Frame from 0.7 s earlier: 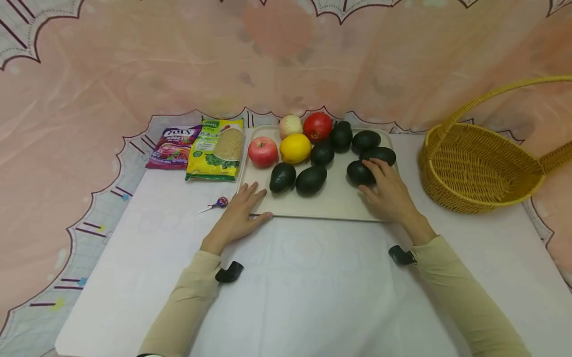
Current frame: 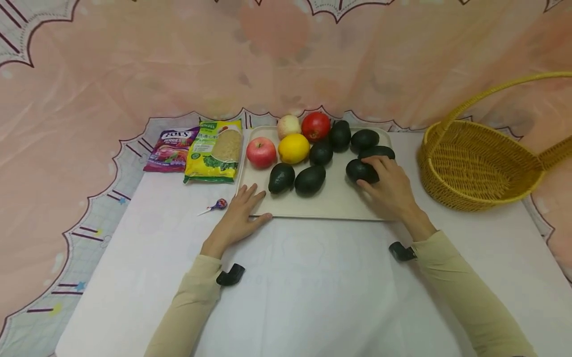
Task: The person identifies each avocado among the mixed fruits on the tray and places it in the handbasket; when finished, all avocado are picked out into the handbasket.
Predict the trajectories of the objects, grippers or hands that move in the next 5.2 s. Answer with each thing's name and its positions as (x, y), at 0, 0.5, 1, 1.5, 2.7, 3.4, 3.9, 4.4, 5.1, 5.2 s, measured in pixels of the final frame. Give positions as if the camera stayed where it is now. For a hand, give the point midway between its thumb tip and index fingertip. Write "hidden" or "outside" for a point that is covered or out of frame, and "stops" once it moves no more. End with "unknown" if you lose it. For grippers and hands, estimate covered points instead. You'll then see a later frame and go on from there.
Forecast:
dark green avocado: (362, 172) (387, 163) (414, 160) (456, 160) (456, 181) stops
right hand: (354, 172) (376, 163) (407, 161) (451, 158) (450, 170) (431, 163) (397, 165) (378, 152) (371, 156) (372, 156)

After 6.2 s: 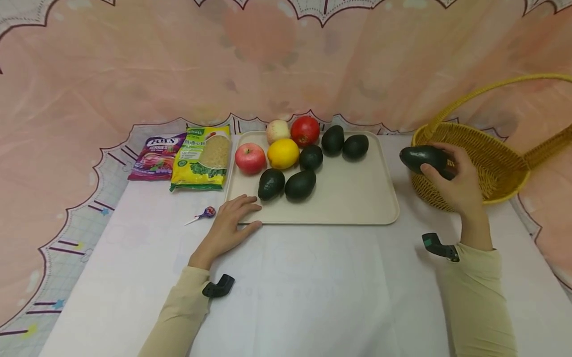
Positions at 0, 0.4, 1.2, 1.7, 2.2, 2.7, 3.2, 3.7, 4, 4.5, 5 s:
dark green avocado: (425, 161) (456, 159) (478, 169) (470, 178) (467, 182) (472, 183) stops
right hand: (422, 156) (455, 155) (475, 165) (465, 170) (462, 171) (454, 161) (414, 160) (348, 174) (318, 184) (294, 186) (298, 189)

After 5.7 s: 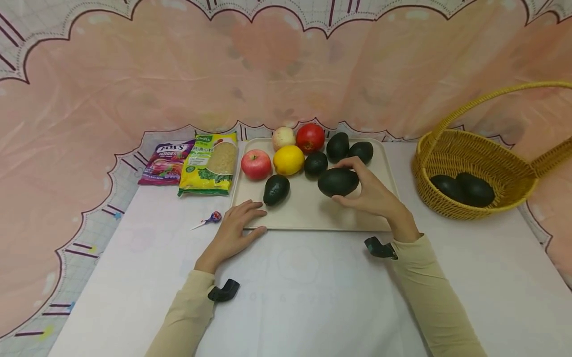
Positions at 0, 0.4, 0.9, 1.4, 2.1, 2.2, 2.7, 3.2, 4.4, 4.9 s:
dark green avocado: (338, 182) (367, 168) (406, 156) (433, 150) (464, 147) (465, 148) (458, 153) (452, 159) (442, 165) (440, 168)
right hand: (329, 184) (358, 170) (396, 157) (427, 150) (459, 146) (459, 146) (451, 149) (446, 153) (430, 160) (430, 161)

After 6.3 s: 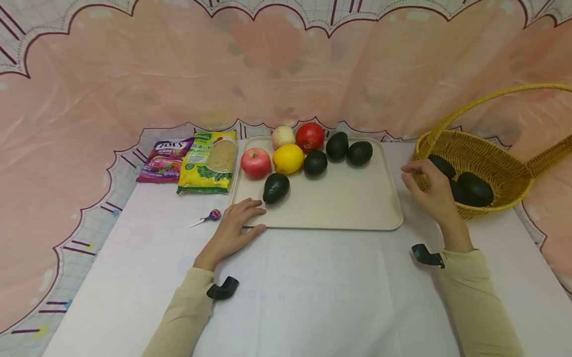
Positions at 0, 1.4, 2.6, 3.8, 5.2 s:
dark green avocado: (276, 188) (276, 188) (277, 192) (336, 178) (412, 156)
right hand: (397, 174) (292, 192) (270, 194) (327, 178) (407, 151)

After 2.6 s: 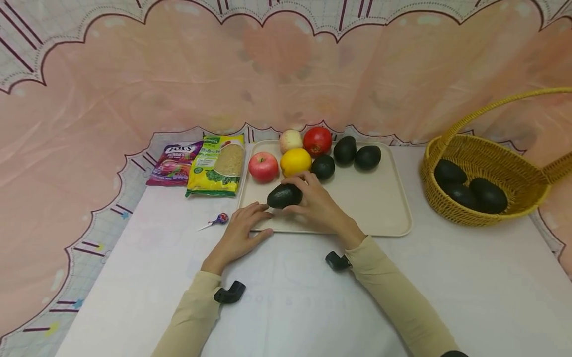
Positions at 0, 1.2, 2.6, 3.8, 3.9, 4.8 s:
dark green avocado: (284, 196) (344, 183) (423, 162) (482, 162) (484, 162) (495, 170)
right hand: (277, 198) (335, 183) (417, 157) (481, 158) (483, 159) (491, 162)

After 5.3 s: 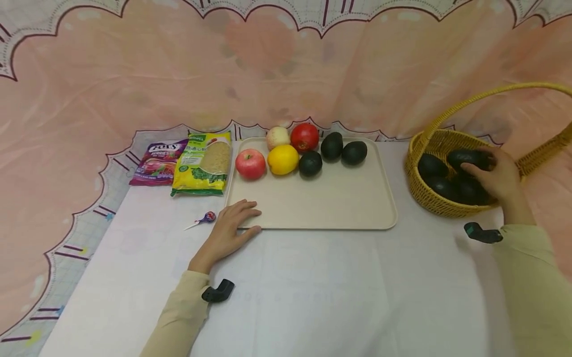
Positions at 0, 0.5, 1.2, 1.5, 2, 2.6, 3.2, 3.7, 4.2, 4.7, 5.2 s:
dark green avocado: (470, 161) (465, 169) stops
right hand: (464, 155) (457, 163) (458, 157) (445, 158) (427, 162) (393, 169) (370, 162) (354, 156) (344, 149) (346, 149) (352, 149)

